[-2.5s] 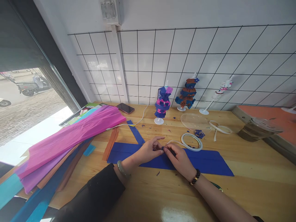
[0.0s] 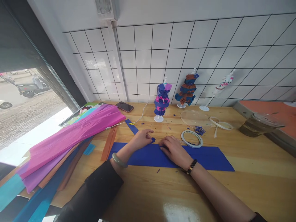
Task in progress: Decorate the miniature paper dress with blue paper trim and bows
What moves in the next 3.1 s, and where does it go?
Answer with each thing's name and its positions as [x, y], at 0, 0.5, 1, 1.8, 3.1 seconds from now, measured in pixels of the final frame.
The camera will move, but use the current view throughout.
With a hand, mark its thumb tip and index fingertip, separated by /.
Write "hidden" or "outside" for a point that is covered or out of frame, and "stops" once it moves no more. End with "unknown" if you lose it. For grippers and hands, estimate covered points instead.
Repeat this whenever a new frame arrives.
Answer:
small blue paper bow: [153, 140] [152, 138] [131, 137] [100, 136] hidden

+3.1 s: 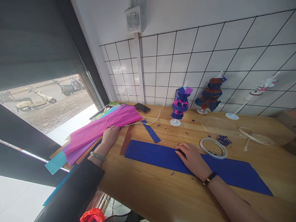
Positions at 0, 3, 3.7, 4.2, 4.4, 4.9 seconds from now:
magenta tissue paper sheet: [103, 125] hidden [175, 164] stops

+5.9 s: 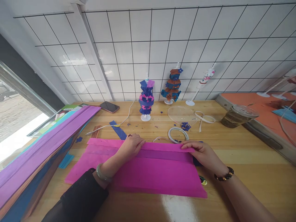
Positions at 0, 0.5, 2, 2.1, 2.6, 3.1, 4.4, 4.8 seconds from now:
right hand: [184, 149]/[182, 151] [184, 150]/[182, 154] [185, 148]/[181, 151] [185, 146]/[185, 154] [186, 138]/[183, 139] [148, 143]/[149, 146] [205, 173]/[201, 176] [212, 181]/[210, 187]

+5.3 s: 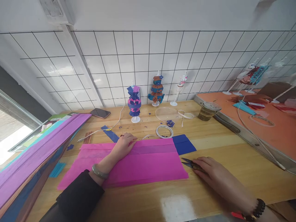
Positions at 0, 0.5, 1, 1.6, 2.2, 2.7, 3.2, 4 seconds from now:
black and yellow thread snips: [191, 164] [197, 155] [186, 136] [187, 141] [186, 142] [185, 140] [183, 138] [178, 136]
left hand: [135, 141]/[138, 140] [157, 148]/[158, 139] [157, 142]/[158, 137] [155, 140]/[157, 136] [153, 138]/[156, 135] [153, 139]/[156, 135] [154, 139]/[159, 137] [154, 139]/[159, 138]
right hand: [197, 171]/[192, 165] [203, 159]/[196, 155] [184, 139]/[182, 136] [185, 145]/[182, 142] [183, 146]/[181, 143] [182, 144]/[179, 139] [181, 141]/[177, 136] [180, 140]/[176, 135]

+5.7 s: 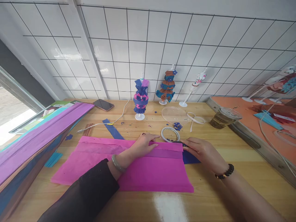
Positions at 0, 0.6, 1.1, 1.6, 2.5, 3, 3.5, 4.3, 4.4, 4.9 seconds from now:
black and yellow thread snips: [182, 144] [176, 142] [176, 142] [174, 142] [172, 141] [172, 141] [169, 141] [171, 141] [171, 141] [166, 141]
left hand: [157, 145]/[161, 136] [157, 145]/[161, 136] [158, 146]/[161, 136] [157, 146]/[161, 136] [157, 147]/[161, 136] [157, 147]/[161, 136] [157, 147]/[162, 136] [154, 145]/[156, 132] [151, 144]/[154, 131] [149, 145]/[153, 133]
right hand: [185, 148]/[179, 143] [182, 147]/[175, 142] [182, 148]/[175, 142] [180, 145]/[173, 141] [179, 145]/[172, 141] [179, 144]/[172, 141] [175, 145]/[169, 141] [178, 144]/[171, 142] [177, 144]/[170, 142] [172, 145]/[165, 141]

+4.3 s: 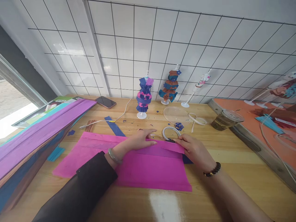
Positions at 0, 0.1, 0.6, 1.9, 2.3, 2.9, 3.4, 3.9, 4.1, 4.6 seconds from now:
black and yellow thread snips: [173, 141] [173, 141] [167, 140] [165, 140] [164, 140] [161, 139] stops
left hand: [156, 144]/[158, 131] [153, 142]/[156, 130] [151, 144]/[155, 132] stops
right hand: [179, 143]/[172, 141] [179, 144]/[172, 141] [174, 145]/[167, 140] [173, 144]/[166, 140] [171, 144]/[164, 139] [170, 143]/[161, 139] [171, 143]/[162, 139] [169, 143]/[161, 139] stops

